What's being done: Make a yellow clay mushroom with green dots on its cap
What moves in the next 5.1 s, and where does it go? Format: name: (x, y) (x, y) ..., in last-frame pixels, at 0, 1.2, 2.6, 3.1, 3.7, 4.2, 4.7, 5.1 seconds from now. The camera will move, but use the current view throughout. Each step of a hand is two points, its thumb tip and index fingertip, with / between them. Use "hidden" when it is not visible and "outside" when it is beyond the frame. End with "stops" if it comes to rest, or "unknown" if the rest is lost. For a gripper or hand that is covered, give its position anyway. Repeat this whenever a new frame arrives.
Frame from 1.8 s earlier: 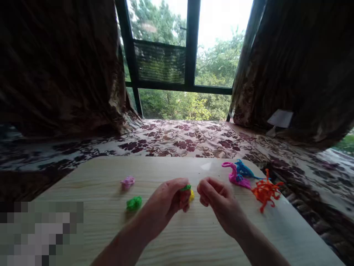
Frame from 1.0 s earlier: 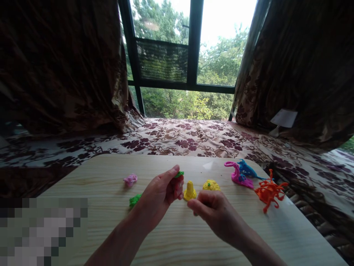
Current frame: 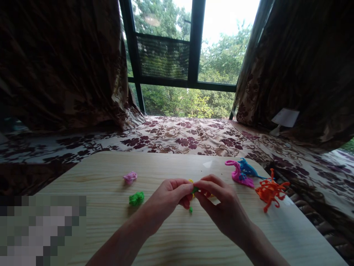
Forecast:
green clay lump: (195, 190) (184, 182) (194, 187) (193, 186) (190, 185) (190, 184) (190, 186) (193, 188)
left hand: (196, 186)/(201, 195) (184, 180)/(186, 188) (195, 187)/(198, 192) (197, 188)/(200, 200) (190, 181)/(195, 190) (190, 180)/(193, 189) (190, 180)/(193, 191) (193, 186)/(198, 187)
right hand: (200, 194)/(193, 186) (206, 183)/(206, 199) (204, 194)/(196, 183) (202, 193)/(198, 197) (202, 190)/(199, 192) (205, 187)/(199, 187) (208, 195)/(203, 202) (210, 193)/(202, 189)

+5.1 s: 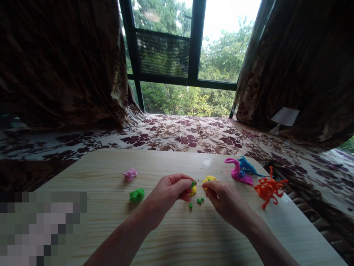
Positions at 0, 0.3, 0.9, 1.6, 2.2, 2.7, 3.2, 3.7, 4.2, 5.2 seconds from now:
green clay lump: (193, 184) (196, 186) (193, 182) (190, 177) (189, 177) (193, 181) (196, 184) (198, 186) (196, 190) hidden
left hand: (193, 182)/(198, 184) (197, 182)/(202, 195) (198, 184)/(200, 194) (189, 176)/(191, 184) (188, 176)/(192, 179) (193, 180)/(197, 184) (197, 187)/(200, 196) (198, 188)/(201, 195) (197, 190)/(200, 194) (197, 185)/(197, 195)
right hand: (210, 190)/(202, 186) (202, 191)/(196, 188) (202, 191)/(197, 190) (200, 188)/(197, 187) (200, 202)/(194, 202) (203, 191)/(198, 180) (202, 190)/(197, 192) (203, 184)/(200, 190) (212, 176)/(208, 179) (200, 193)/(197, 191)

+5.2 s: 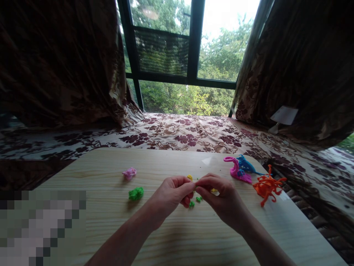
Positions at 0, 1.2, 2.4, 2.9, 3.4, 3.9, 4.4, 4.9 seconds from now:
left hand: (196, 183)/(196, 193) (196, 185)/(196, 191) (199, 190)/(198, 198) (194, 190)/(197, 186) (194, 190)/(200, 184) (197, 192)/(199, 189) (197, 184)/(199, 196) (195, 184)/(195, 197)
right hand: (199, 191)/(195, 189) (207, 207)/(201, 211) (203, 187)/(200, 191) (203, 191)/(205, 201) (211, 200)/(206, 205) (209, 191)/(201, 185) (201, 194)/(196, 191) (199, 188)/(197, 192)

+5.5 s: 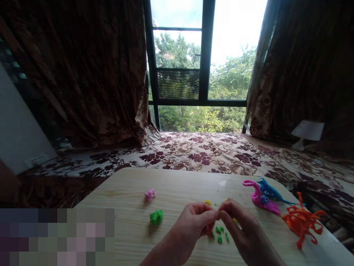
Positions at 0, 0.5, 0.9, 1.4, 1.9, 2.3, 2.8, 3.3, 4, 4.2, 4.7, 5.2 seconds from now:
left hand: (219, 213)/(219, 221) (217, 209)/(217, 224) (213, 212)/(213, 219) (201, 197)/(204, 208) (199, 197)/(204, 206) (198, 196)/(204, 204) (201, 201)/(204, 196) (203, 204)/(205, 200) (212, 220)/(216, 220) (214, 219)/(213, 220) (214, 214)/(215, 216) (216, 210)/(219, 220)
right hand: (222, 214)/(222, 220) (220, 217)/(219, 224) (222, 215)/(222, 220) (207, 240)/(206, 237) (209, 234)/(207, 230) (209, 241)/(208, 240) (203, 249)/(199, 251) (205, 247)/(202, 246) (216, 229)/(212, 215) (216, 229)/(214, 215) (220, 225)/(218, 219) (221, 218)/(217, 216)

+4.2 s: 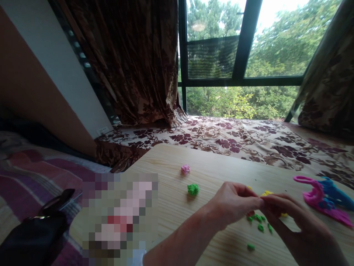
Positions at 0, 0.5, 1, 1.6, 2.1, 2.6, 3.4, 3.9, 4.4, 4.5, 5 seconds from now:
left hand: (271, 205)/(265, 205) (273, 200)/(269, 202) (273, 196)/(274, 207) (273, 197)/(272, 205) (274, 199)/(278, 202) (270, 191)/(267, 205) (243, 201)/(248, 210) (253, 172)/(267, 171) (238, 165)/(255, 162) (234, 163)/(250, 159) (237, 167)/(256, 165)
right hand: (266, 215)/(264, 201) (274, 212)/(271, 206) (278, 207)/(271, 202) (280, 206)/(274, 207) (286, 200)/(274, 195) (286, 194)/(287, 210) (280, 199)/(273, 197) (278, 214)/(271, 208) (252, 234)/(241, 196) (247, 242)/(236, 201) (249, 232)/(239, 195)

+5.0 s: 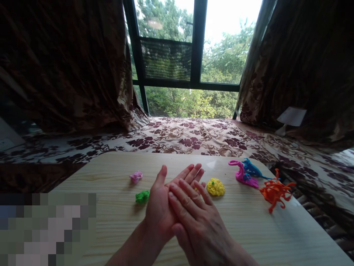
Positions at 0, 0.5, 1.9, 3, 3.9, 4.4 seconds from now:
tiny green clay ball: hidden (185, 186) (171, 183) stops
left hand: (171, 168)/(190, 163) (172, 167)/(185, 166) (176, 173)/(195, 169) (177, 173)/(196, 170) (167, 195)/(164, 202) (173, 202)/(171, 210)
right hand: (176, 227)/(169, 195) (205, 196)/(195, 179) (187, 216)/(173, 203) (183, 220)/(176, 190) (192, 214)/(187, 216) (195, 205)/(186, 203)

